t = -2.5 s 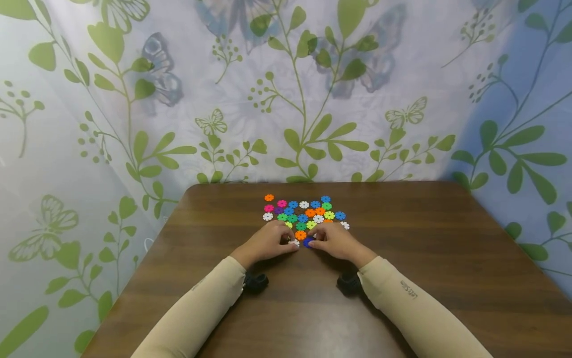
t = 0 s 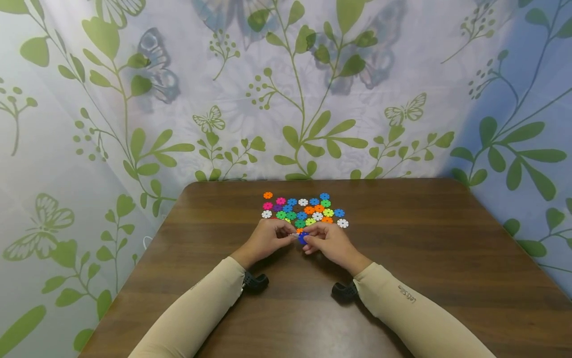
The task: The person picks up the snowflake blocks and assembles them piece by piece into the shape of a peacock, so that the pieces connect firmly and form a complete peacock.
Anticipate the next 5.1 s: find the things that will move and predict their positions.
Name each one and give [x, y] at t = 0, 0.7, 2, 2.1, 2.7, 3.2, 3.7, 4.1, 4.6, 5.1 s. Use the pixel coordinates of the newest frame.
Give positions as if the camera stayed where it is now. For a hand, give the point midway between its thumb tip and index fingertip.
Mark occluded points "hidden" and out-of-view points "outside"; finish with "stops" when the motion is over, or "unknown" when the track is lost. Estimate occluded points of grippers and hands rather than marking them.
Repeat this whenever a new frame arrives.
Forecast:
white snowflake block: [295, 235] [297, 236] [289, 224] [289, 224] [291, 228] [293, 230] [297, 235] [298, 235] hidden hidden
dark blue snowflake block: [303, 239] [303, 239] [298, 224] [298, 225] [300, 230] [302, 233] [305, 239] [304, 238] [304, 240] [301, 235]
white snowflake block: hidden hidden [316, 229] [317, 231] [321, 240] [317, 237] [308, 233] [307, 234] stops
left hand: [300, 237] [303, 238] [295, 223] [296, 224] [298, 228] [299, 230] [304, 236] [305, 238] stops
right hand: [307, 236] [308, 236] [320, 236] [322, 237] [325, 242] [321, 239] [313, 231] [313, 231] [312, 235] [310, 237]

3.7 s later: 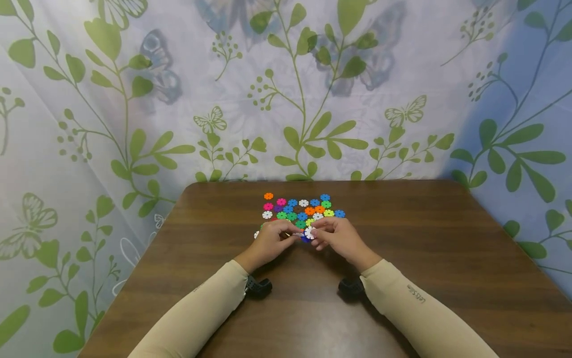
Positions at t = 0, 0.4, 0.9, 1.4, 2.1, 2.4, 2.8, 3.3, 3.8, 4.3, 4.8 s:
white snowflake block: [299, 235] [299, 235] hidden hidden [291, 223] [291, 224] [291, 226] [291, 225] hidden hidden hidden
dark blue snowflake block: [306, 239] [305, 237] [305, 239] [302, 234] [299, 228] [299, 230] [300, 233] [300, 230] [300, 234] [300, 236] hidden
white snowflake block: [309, 233] [308, 234] [307, 236] [306, 238] [299, 222] [299, 224] [300, 227] [300, 224] [300, 230] [298, 227] [296, 225]
neon yellow snowflake block: [310, 222] [310, 222] [310, 222] [310, 222] [310, 222] [309, 228] [314, 236] [321, 234] [308, 227] [304, 230] [304, 235]
left hand: [305, 236] [306, 237] [307, 238] [308, 239] [298, 222] [298, 224] [299, 226] [298, 226] [299, 228] [302, 229] [303, 234]

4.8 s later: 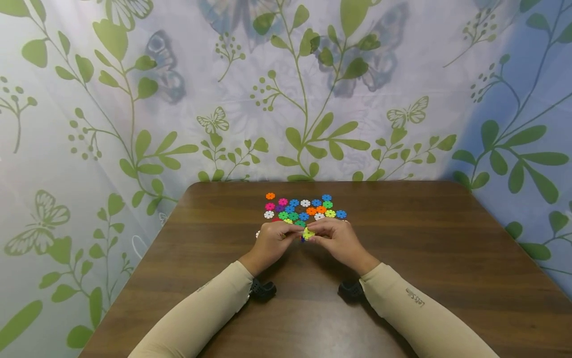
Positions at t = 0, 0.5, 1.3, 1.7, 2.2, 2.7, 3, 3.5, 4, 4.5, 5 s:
white snowflake block: [299, 224] [298, 221] hidden hidden hidden [305, 236] stops
neon yellow snowflake block: [307, 234] [296, 216] [298, 219] [300, 221] [305, 230] [307, 235] [308, 236] [304, 241] [307, 237] [309, 232] [310, 233]
orange snowflake block: [302, 234] [302, 234] [311, 249] [313, 235] [312, 227] [311, 229] [310, 231] [308, 236] [307, 229] stops
left hand: [307, 232] [295, 219] [296, 220] [298, 222] [304, 227] [307, 230] [307, 230] [308, 234] [307, 230] stops
right hand: [312, 235] [316, 226] [315, 251] [314, 238] [316, 228] [316, 231] [314, 232] [311, 235] [314, 225] [350, 224] [342, 223]

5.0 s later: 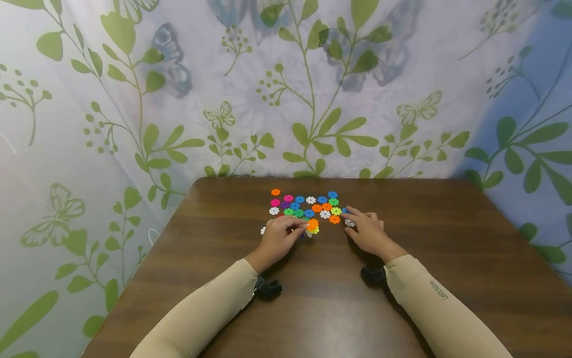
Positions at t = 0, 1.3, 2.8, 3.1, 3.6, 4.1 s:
orange snowflake block: [312, 226] [313, 227] [313, 239] [313, 240] [313, 242] hidden
white snowflake block: [349, 223] [335, 220] [316, 233] stops
right hand: [348, 221] [338, 221] [320, 234] stops

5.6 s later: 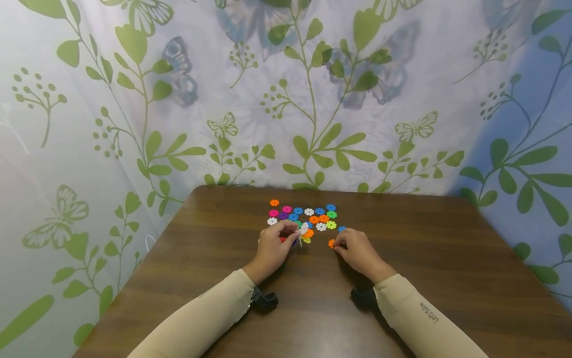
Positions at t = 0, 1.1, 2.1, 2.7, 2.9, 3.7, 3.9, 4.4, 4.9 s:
white snowflake block: hidden [306, 241] [309, 230] [311, 231] [309, 231] [310, 233] [310, 231] [310, 232] [300, 225]
neon yellow snowflake block: [307, 240] [308, 234] [307, 224] [307, 225] [307, 225] [307, 227] [307, 225] [306, 226] [295, 219]
orange snowflake block: [308, 234] [306, 227] [299, 221] [300, 223] [300, 223] [301, 225] [300, 223] [299, 224] [289, 218]
white snowflake block: [303, 230] [298, 224] [293, 224] [294, 225] [294, 226] [293, 226] [294, 225] [293, 227] [283, 223]
orange snowflake block: [333, 244] [328, 241] [314, 244] [316, 243] [315, 243] [314, 244] [315, 243] [314, 243] [304, 236]
right hand: [338, 250] [331, 240] [319, 244] [320, 243] [320, 242] [320, 242] [320, 241] [320, 240] [335, 232]

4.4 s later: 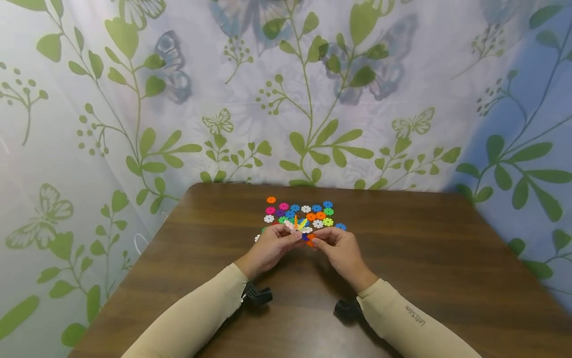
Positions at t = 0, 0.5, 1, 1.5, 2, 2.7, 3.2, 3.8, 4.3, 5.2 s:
white snowflake block: [298, 232] [288, 225] [287, 223] hidden hidden hidden hidden hidden [289, 225] [293, 228]
dark blue snowflake block: [305, 238] [295, 231] [293, 231] [302, 237] [304, 239] [304, 241] [304, 242] [303, 244] [293, 236] hidden
white snowflake block: [307, 230] [296, 223] [295, 223] [304, 229] [306, 232] [306, 234] [304, 239] [306, 237] [299, 230] [300, 233]
neon yellow snowflake block: [303, 224] [292, 217] [291, 217] [299, 225] [302, 227] [302, 231] [300, 234] [301, 231] [297, 222] [301, 225]
orange snowflake block: [296, 222] [286, 216] [283, 216] [293, 225] [295, 227] [295, 230] [292, 233] [295, 230] [291, 218] [295, 219]
white snowflake block: [290, 225] [279, 221] [279, 220] [287, 226] [288, 228] [288, 230] [285, 233] [288, 230] [284, 219] [286, 219]
orange snowflake block: [311, 241] [301, 234] [299, 234] [307, 238] [309, 240] [311, 242] [307, 245] [309, 246] [299, 243] [298, 246]
light blue snowflake block: [341, 227] [341, 227] [340, 239] [334, 235] [317, 232] [315, 233] [309, 239] [311, 236] [305, 231] [306, 237]
left hand: [304, 235] [294, 225] [292, 225] [304, 233] [306, 235] [307, 238] [305, 242] [306, 240] [301, 230] [302, 232]
right hand: [316, 238] [332, 230] [340, 241] [334, 237] [322, 232] [319, 236] [316, 241] [316, 237] [334, 227] [331, 236]

